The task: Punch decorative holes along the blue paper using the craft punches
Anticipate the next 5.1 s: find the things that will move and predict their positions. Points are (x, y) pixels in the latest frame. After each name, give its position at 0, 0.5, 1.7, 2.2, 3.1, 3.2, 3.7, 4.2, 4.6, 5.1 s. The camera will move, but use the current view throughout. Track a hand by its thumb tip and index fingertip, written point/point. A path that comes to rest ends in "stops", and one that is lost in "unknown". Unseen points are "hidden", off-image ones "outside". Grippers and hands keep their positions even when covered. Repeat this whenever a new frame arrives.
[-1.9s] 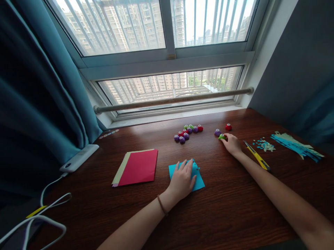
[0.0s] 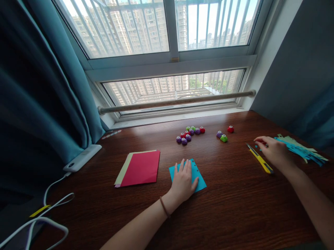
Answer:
purple craft punch: (188, 138) (188, 138) (188, 138) (188, 138) (206, 166) (205, 167) (205, 168) (205, 171) stops
right hand: (258, 142)/(255, 142) (278, 135)/(272, 133) (212, 131)/(211, 133) (189, 138)/(188, 134) (207, 169)/(205, 165) (207, 171)/(204, 166) (205, 173)/(204, 168) stops

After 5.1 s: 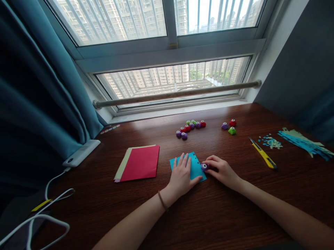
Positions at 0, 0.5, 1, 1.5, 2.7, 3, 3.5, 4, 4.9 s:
purple craft punch: (205, 167) (202, 168) (202, 168) hidden hidden hidden hidden (207, 162) (221, 131)
right hand: (207, 169)/(202, 164) (205, 170)/(200, 166) (205, 171)/(200, 166) (206, 174)/(200, 169) (206, 173)/(201, 166) (207, 173)/(201, 166) (208, 173)/(201, 166) (211, 164)/(204, 157) (221, 133)/(221, 130)

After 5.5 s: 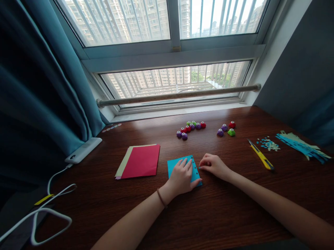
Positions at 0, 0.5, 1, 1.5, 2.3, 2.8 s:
left hand: (201, 181)/(194, 164) (200, 179)/(196, 164) (200, 178)/(197, 163) (200, 178)/(198, 163) (201, 180)/(199, 162) (202, 180)/(200, 159)
right hand: (201, 167)/(201, 168) (201, 164)/(202, 165) (206, 158)/(206, 155) (206, 158)/(205, 154) unknown

